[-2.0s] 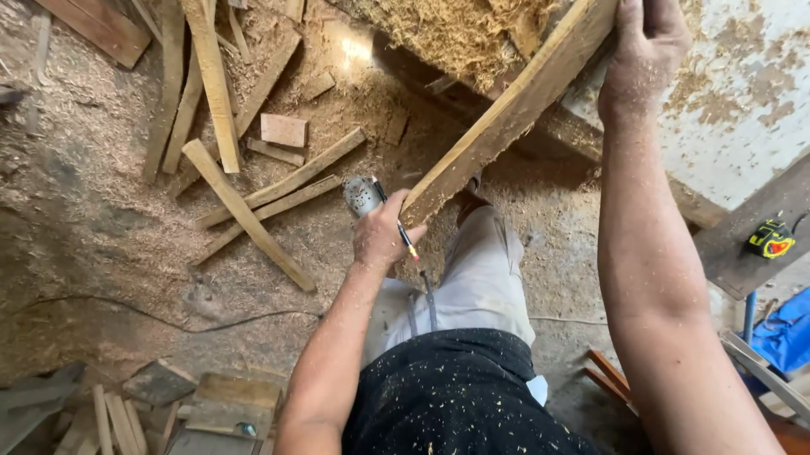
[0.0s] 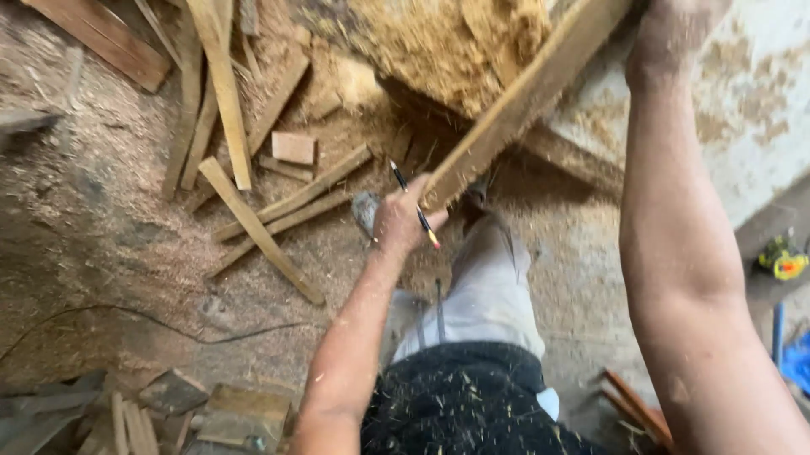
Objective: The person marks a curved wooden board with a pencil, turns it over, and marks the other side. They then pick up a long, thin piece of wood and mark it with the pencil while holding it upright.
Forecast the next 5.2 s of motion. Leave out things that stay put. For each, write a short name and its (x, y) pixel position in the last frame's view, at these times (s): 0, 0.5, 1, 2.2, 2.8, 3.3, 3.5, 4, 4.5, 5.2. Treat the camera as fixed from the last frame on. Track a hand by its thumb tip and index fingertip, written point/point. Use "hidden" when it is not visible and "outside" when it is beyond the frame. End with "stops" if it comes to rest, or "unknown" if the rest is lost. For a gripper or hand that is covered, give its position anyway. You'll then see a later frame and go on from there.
curved wooden board: (532, 95) (536, 91) (526, 97) (380, 389) outside outside outside outside outside outside
black pencil: (415, 206) (428, 198) (432, 196) outside outside outside outside outside outside outside
left hand: (446, 208)/(431, 169) (456, 203)/(441, 161) (464, 206)/(445, 161) outside/(329, 417) outside outside outside outside outside outside

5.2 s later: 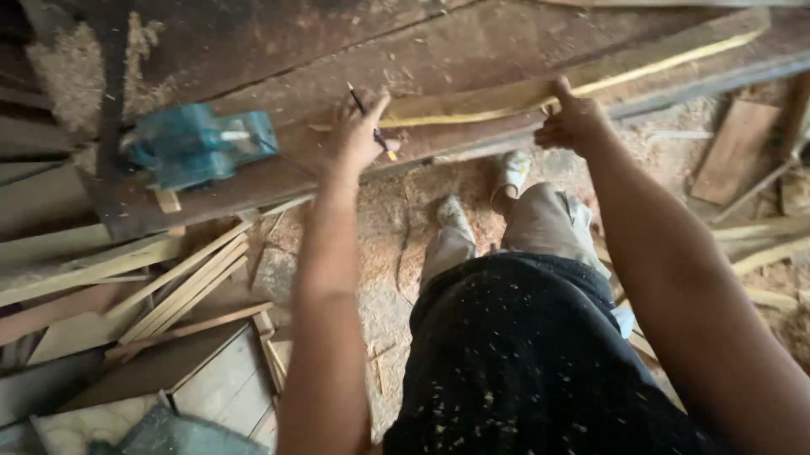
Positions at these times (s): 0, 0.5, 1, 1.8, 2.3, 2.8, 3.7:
curved wooden board: (551, 92) (504, 106) (565, 19) (565, 19) (565, 19) (565, 19) hidden
black pencil: (371, 121) (395, 122) (459, 39) (380, 92) (346, 115) outside (510, 94)
thin pale curved wooden strip: hidden (537, 8) (641, 21) (607, 64) (537, 104) (498, 11) (580, 84)
left hand: (396, 151)/(385, 104) (407, 124)/(398, 90) (504, 37)/outside (404, 116)/(398, 76) (368, 133)/(364, 100) (354, 34)/outside (527, 119)/(525, 72)
right hand: (556, 82)/(545, 118) (551, 29)/outside outside (561, 97)/(552, 60) (695, 74)/(691, 55) (684, 49)/(680, 32) (684, 81)/(705, 12)

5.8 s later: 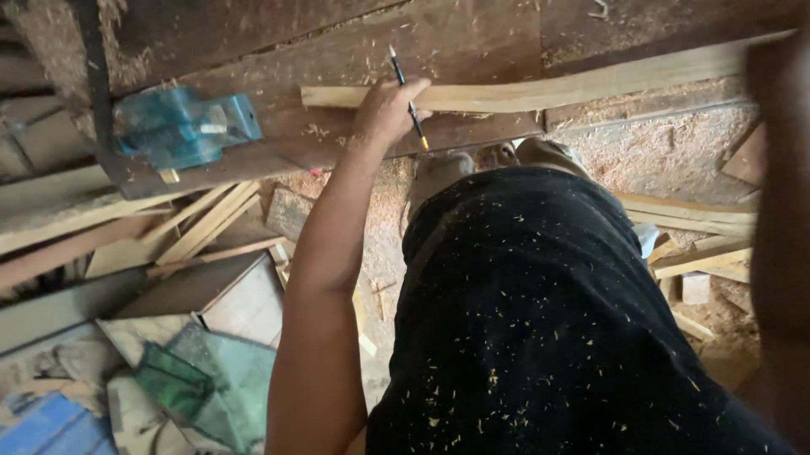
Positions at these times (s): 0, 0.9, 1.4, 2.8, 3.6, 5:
black pencil: (409, 99) (387, 97) (389, 103) (388, 100) (451, 130) (438, 168)
thin pale curved wooden strip: (557, 91) (512, 89) (510, 90) (542, 81) (519, 81) (492, 88)
left hand: (431, 114)/(429, 81) (403, 107)/(402, 79) (405, 110)/(402, 78) (406, 107)/(404, 76) (482, 122)/(483, 113) (464, 144)/(467, 126)

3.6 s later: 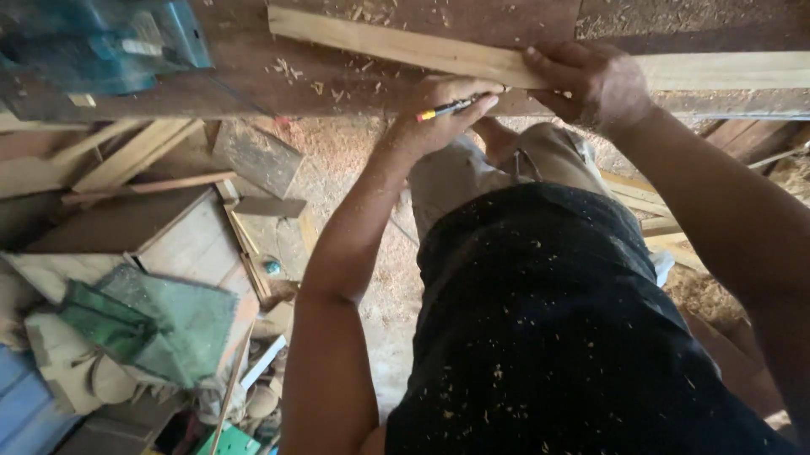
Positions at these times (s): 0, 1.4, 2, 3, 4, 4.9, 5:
curved wooden board: hidden hidden hidden (563, 72) (537, 390) outside outside
black pencil: (456, 105) (436, 149) (445, 149) (335, 137) (497, 261) (587, 429) (593, 440)
thin pale curved wooden strip: (557, 71) (519, 70) (524, 68) hidden (693, 133) hidden hidden
left hand: (494, 102)/(496, 90) (470, 127)/(477, 105) (487, 126)/(494, 109) (352, 97)/(357, 80) (516, 279)/(513, 268) (564, 358)/(568, 349) (571, 414)/(576, 405)
right hand: (529, 86)/(528, 56) (529, 82)/(529, 57) (525, 94)/(522, 62) (568, 94)/(594, 24) (510, 388)/(548, 385) outside outside

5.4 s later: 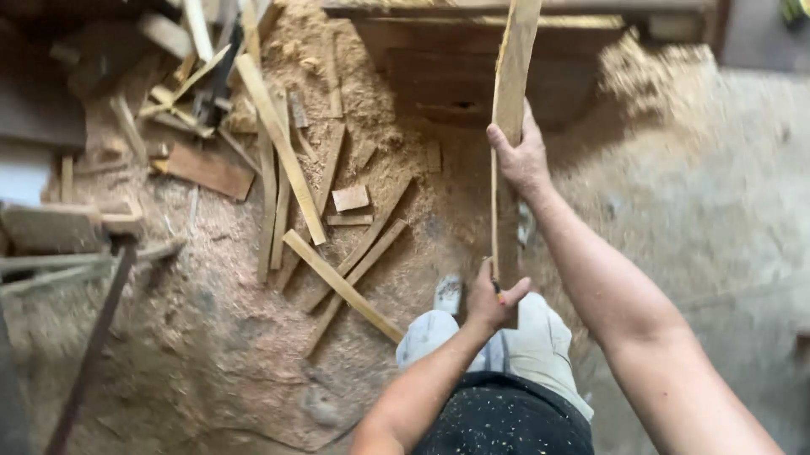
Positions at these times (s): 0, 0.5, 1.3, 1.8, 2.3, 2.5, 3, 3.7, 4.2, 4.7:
curved wooden board: (509, 120) (485, 65) (484, 70) (483, 61) (484, 55) (484, 47) (479, 69) (488, 20) (479, 12) (484, 4)
black pencil: (496, 288) (498, 238) (497, 238) (492, 243) (491, 212) (493, 205) (484, 237) (497, 171) (481, 187) (492, 162)
left hand: (530, 284)/(504, 261) (526, 230)/(502, 220) (523, 228)/(500, 219) (518, 231)/(499, 223) (517, 202)/(496, 199) (517, 192)/(495, 186) (511, 225)/(486, 219) (522, 155)/(498, 153) (510, 173)/(487, 168) (517, 146)/(494, 148)
right hand: (488, 133)/(521, 97) (494, 81)/(497, 49) (494, 80)/(492, 48) (489, 75)/(489, 41) (491, 50)/(490, 14) (492, 38)/(492, 3) (487, 75)/(488, 45) outside (486, 16)/outside outside

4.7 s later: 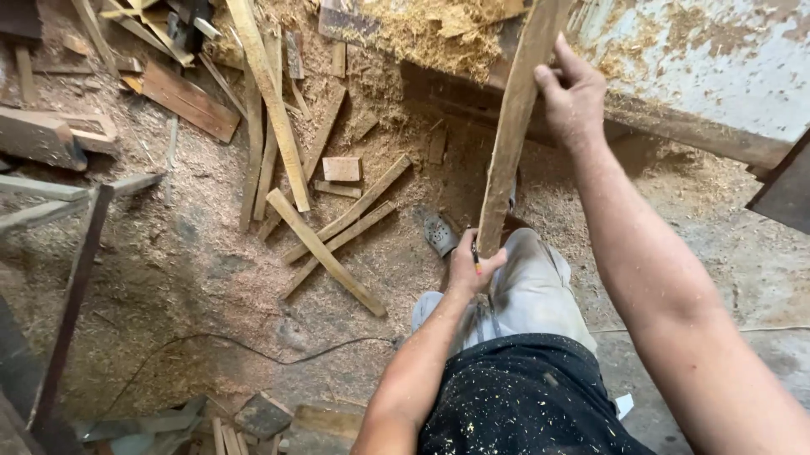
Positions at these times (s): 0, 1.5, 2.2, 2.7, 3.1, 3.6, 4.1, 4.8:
curved wooden board: (521, 88) (523, 93) (533, 87) (546, 83) (539, 219) (354, 437) outside (138, 393)
black pencil: (476, 257) (488, 223) (501, 203) (460, 296) (426, 375) outside outside hidden
left hand: (505, 254)/(484, 236) (523, 218)/(502, 202) (535, 199)/(512, 183) (541, 209)/(513, 181) (457, 375)/(429, 344) outside outside outside
right hand: (540, 74)/(555, 34) (556, 11)/(561, 19) unknown

